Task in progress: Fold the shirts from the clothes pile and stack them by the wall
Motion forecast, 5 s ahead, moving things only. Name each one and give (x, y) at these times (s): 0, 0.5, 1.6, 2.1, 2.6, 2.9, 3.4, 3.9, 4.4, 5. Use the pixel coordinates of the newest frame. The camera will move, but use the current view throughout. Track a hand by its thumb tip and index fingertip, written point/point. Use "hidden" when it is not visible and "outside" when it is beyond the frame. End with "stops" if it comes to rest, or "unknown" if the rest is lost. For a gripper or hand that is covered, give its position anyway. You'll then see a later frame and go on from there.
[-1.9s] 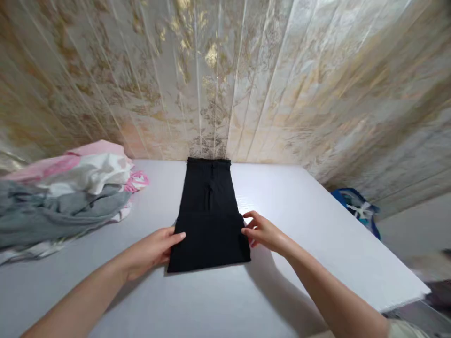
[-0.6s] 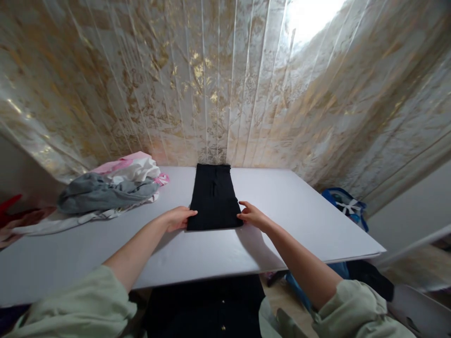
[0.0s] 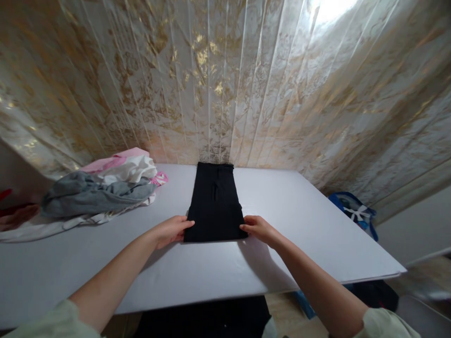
left hand: (201, 224)/(200, 226) (202, 220)/(201, 223) (210, 213)/(207, 210) (210, 210)/(208, 207) (210, 210)/(211, 210) (209, 210)/(211, 208) (208, 213)/(209, 213) (209, 208)/(209, 209) (210, 213)/(209, 211) (210, 206)/(213, 200)
right hand: (240, 228)/(244, 230) (236, 222)/(241, 224) (221, 214)/(222, 211) (220, 211)/(218, 208) (220, 212)/(216, 208) (221, 210)/(216, 205) (221, 215)/(220, 211) (221, 211)/(220, 209) (221, 213)/(220, 206) (223, 211)/(216, 201)

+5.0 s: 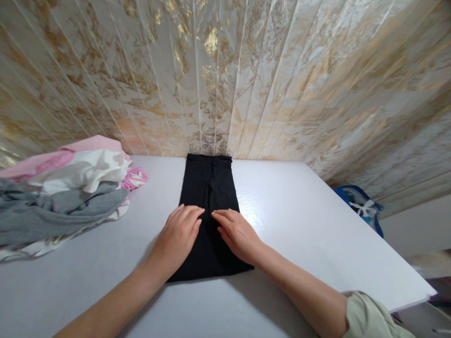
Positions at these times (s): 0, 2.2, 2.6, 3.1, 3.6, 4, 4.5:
black T-shirt: (209, 223) (210, 269) (206, 227) (207, 218) stops
right hand: (220, 228)/(210, 214) (272, 275)/(260, 275) (227, 190)/(229, 191) (229, 187)/(231, 189) (231, 185)/(232, 187) (231, 187)/(234, 187) (235, 182)/(236, 182)

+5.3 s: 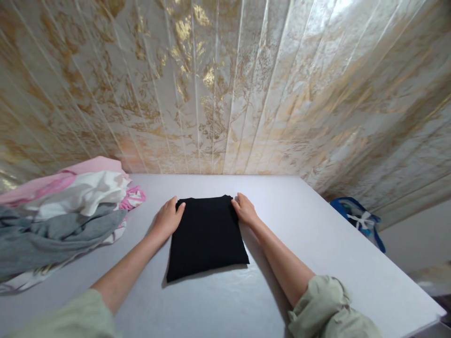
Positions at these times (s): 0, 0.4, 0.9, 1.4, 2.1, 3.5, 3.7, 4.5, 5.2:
black T-shirt: (207, 236) (201, 237) (201, 238) (204, 241) (220, 223) (215, 245) stops
left hand: (182, 205)/(178, 198) (185, 209)/(177, 216) (191, 210)/(188, 217) (182, 205)/(190, 207) (175, 218)/(173, 216) (195, 221)/(193, 215) (199, 224)/(198, 214) (199, 222)/(198, 227) (202, 232)/(201, 234)
right hand: (233, 201)/(237, 194) (203, 226)/(204, 210) (200, 223)/(200, 213) (187, 219)/(188, 221) (242, 213)/(242, 210) (198, 195)/(205, 198) unknown

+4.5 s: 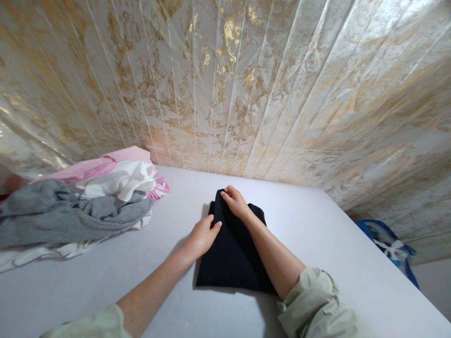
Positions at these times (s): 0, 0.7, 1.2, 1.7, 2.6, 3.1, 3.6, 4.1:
left hand: (220, 223)/(219, 227) (224, 233)/(221, 235) (220, 263)/(214, 267) (202, 222)/(205, 221) (209, 214)/(209, 214) (206, 212)/(207, 214) (204, 210)/(209, 214) (215, 223)/(211, 224)
right hand: (222, 192)/(226, 196) (215, 201)/(217, 199) (216, 200)/(218, 199) (215, 213)/(216, 216) (213, 220)/(215, 225) (214, 224)/(216, 225) (213, 223)/(215, 223) (227, 229)/(224, 229)

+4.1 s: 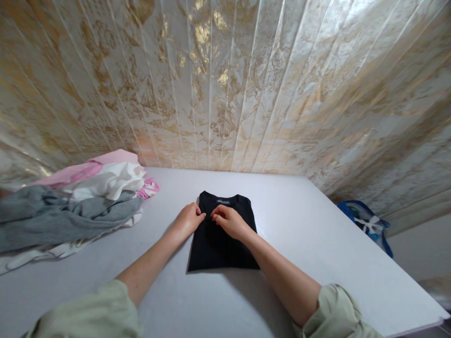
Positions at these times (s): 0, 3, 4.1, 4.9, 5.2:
black T-shirt: (223, 235) (224, 229) (207, 214) stops
left hand: (204, 214)/(200, 215) (239, 266)/(253, 251) (220, 238)/(221, 240) (224, 237)/(222, 241) (236, 206)/(234, 207)
right hand: (215, 217)/(212, 218) (284, 198)/(277, 209) (249, 201)/(248, 200) (252, 209)/(250, 207) (249, 208)/(247, 206)

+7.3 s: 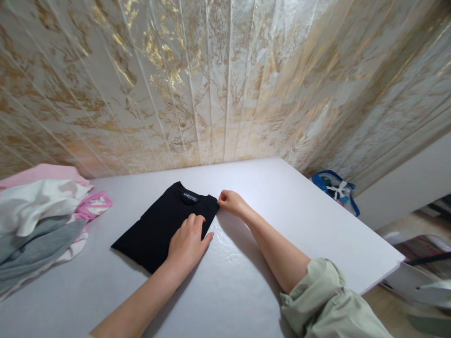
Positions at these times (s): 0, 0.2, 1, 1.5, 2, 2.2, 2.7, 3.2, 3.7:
black T-shirt: (168, 223) (170, 223) (169, 225) (168, 224) (168, 224) (167, 226) (172, 231) stops
left hand: (208, 230)/(205, 225) (205, 227)/(204, 225) (201, 225)/(200, 224) (198, 235)/(204, 230) (210, 233)/(206, 214) (205, 235)/(200, 215) (161, 244)/(154, 224) stops
right hand: (220, 202)/(220, 204) (219, 198)/(218, 199) (218, 200)/(209, 198) (221, 204)/(215, 202) (215, 203)/(212, 201) (216, 205)/(210, 204) (204, 199)/(199, 196) (190, 197)/(192, 196) (193, 191)/(193, 191)

